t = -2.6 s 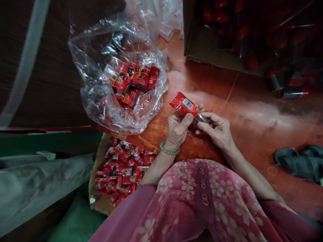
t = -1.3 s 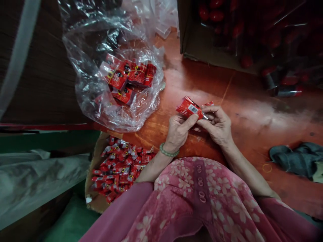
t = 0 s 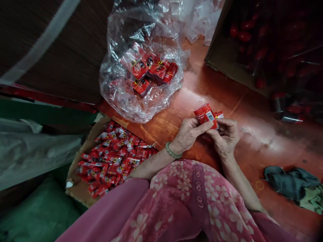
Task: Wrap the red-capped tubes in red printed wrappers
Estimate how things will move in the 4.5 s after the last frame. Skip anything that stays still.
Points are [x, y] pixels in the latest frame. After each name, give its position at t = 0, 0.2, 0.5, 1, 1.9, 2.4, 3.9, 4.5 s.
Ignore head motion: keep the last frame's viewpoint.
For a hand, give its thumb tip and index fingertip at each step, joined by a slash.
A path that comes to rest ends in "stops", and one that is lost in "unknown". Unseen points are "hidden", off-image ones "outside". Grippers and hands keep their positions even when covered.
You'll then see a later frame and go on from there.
red printed wrapper: [205, 116] [206, 118] [203, 122] [107, 159] hidden hidden hidden hidden
red-capped clear tube: [208, 121] [208, 123] [205, 126] [107, 160] hidden hidden hidden hidden
red printed wrapper: hidden hidden hidden [212, 120] [214, 119] [209, 119] [215, 134] [213, 140]
red-capped clear tube: [277, 104] [277, 104] [277, 104] [277, 104] [277, 104] [279, 102] [229, 140] [226, 144]
left hand: [214, 123]/[214, 126] [213, 126]/[214, 128] [212, 129]/[214, 131] [119, 167]/[114, 152] [209, 132]/[215, 125] [209, 129]/[209, 131] [218, 138]/[215, 138] [216, 144]/[213, 143]
right hand: [205, 130]/[216, 123] [206, 133]/[217, 125] [202, 138]/[214, 128] [213, 136]/[213, 122] [214, 132]/[209, 130] [264, 108]/[272, 103] [227, 146]/[218, 137] [222, 149]/[215, 144]

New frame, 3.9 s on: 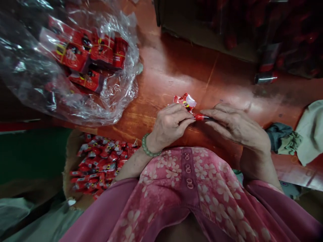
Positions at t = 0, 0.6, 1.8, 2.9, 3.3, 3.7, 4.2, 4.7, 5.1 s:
red printed wrapper: [191, 115] [191, 122] [184, 100] [168, 95] [167, 88] [165, 90] [157, 82] [176, 89] [168, 85]
red-capped clear tube: [204, 118] [202, 123] [201, 105] [186, 106] [184, 100] [180, 105] [172, 105] [176, 105] [176, 103]
left hand: [195, 119]/[193, 119] [196, 125]/[193, 124] [193, 107]/[192, 112] [171, 85]/[176, 87] [176, 94]/[180, 103] [175, 95]/[181, 100] [167, 90]/[181, 97] [179, 102]/[188, 103] [172, 94]/[186, 96]
right hand: [205, 124]/[195, 117] [199, 129]/[194, 125] [200, 109]/[196, 101] [185, 108]/[186, 100] [184, 105]/[185, 96] [184, 111]/[184, 105] [174, 112]/[177, 104] [176, 116]/[176, 114] [178, 114]/[176, 110]

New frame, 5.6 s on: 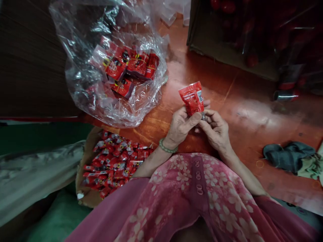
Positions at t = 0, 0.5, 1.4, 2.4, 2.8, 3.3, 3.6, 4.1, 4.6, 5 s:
red printed wrapper: [192, 99] [192, 98] [190, 101] [199, 115] [197, 119] [138, 148] [108, 171] hidden hidden hidden
red-capped clear tube: [198, 113] [198, 113] [197, 112] [201, 120] [199, 125] [136, 147] [107, 170] hidden hidden hidden
red printed wrapper: hidden hidden hidden hidden hidden [199, 122] [199, 122] [201, 116] [207, 113] [208, 120]
left hand: [198, 112]/[206, 106] [195, 108]/[201, 115] [202, 103]/[208, 107] [212, 122]/[219, 125] [208, 128]/[219, 126] [150, 149]/[158, 145] [118, 170]/[111, 162] [202, 130]/[206, 122] [202, 124]/[204, 119] [205, 124]/[202, 125]
right hand: [198, 121]/[198, 115] [198, 121]/[204, 108] [198, 122]/[202, 113] [203, 128]/[211, 125] [200, 133]/[210, 128] [195, 142]/[194, 139] [206, 127]/[203, 116] [205, 124]/[202, 121] [205, 125]/[202, 124] [262, 102]/[276, 96]

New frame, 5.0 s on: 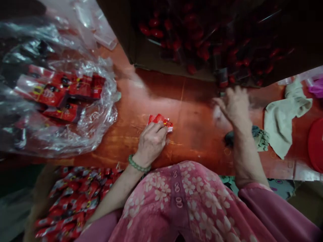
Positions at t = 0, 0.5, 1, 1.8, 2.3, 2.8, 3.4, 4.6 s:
red printed wrapper: [165, 125] [162, 126] [158, 135] [155, 139] [154, 141] [153, 139] [155, 142] [158, 147]
red-capped clear tube: hidden hidden hidden [176, 131] [176, 132] [174, 123] [172, 123] [171, 132]
left hand: [168, 129]/[168, 131] [170, 128]/[169, 130] [167, 135]/[165, 136] [166, 139]/[164, 139] [165, 139]/[165, 139] [161, 139]/[166, 138] [162, 142]/[169, 132] [171, 142]/[171, 146]
right hand: [212, 99]/[221, 92] [225, 93]/[228, 88] [232, 94]/[236, 86] [177, 135]/[179, 126] [176, 135]/[176, 127] [174, 128]/[174, 116] [173, 128]/[174, 116] [169, 135]/[167, 129]

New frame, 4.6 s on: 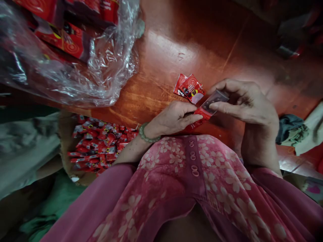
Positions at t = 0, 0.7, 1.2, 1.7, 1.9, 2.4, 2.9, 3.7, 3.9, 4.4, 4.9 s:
red printed wrapper: [195, 120] [194, 128] [194, 130] [193, 123] [197, 124] [193, 119] [166, 76] [155, 34] [160, 41] [157, 39] [164, 43]
red-capped clear tube: [212, 104] [211, 113] [210, 121] [207, 119] [210, 121] [205, 116] [195, 88] [186, 74] [185, 72] [184, 72] [188, 70]
left hand: [205, 116]/[198, 120] [209, 122]/[205, 120] [215, 133]/[211, 118] [205, 127]/[198, 130] [207, 129]/[203, 127] [207, 121]/[203, 110] [182, 91]/[182, 88] [181, 39]/[184, 57] [185, 50]/[189, 63] [181, 39]/[179, 48] [188, 45]/[185, 45]
right hand: [209, 107]/[205, 99] [206, 118]/[205, 108] [208, 128]/[206, 117] [207, 125]/[205, 113] [209, 126]/[206, 115] [205, 122]/[206, 114] [197, 95]/[197, 89] [184, 85]/[183, 80] [190, 77]/[185, 80] [187, 79]/[185, 79] [192, 73]/[188, 77]

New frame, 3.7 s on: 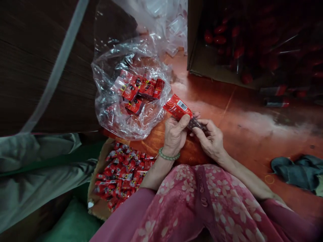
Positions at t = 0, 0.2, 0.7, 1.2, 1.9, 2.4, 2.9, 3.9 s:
red printed wrapper: [178, 109] [180, 109] [179, 108] [182, 108] [189, 105] [188, 106] [194, 107] [198, 114]
red-capped clear tube: [194, 123] [194, 122] [194, 121] [196, 119] [200, 118] [199, 117] [201, 116] [202, 119]
left hand: [189, 113]/[193, 115] [192, 114]/[196, 116] [190, 110]/[190, 108] [195, 111]/[194, 106] [204, 114]/[204, 115] [199, 112]/[198, 113] [201, 116]/[202, 122] [205, 119]/[208, 123]
right hand: [193, 129]/[193, 125] [197, 125]/[194, 125] [195, 125]/[195, 124] [199, 121]/[197, 122] [197, 122]/[197, 122] [197, 122]/[197, 120] [203, 119]/[204, 117] [201, 125]/[208, 121]

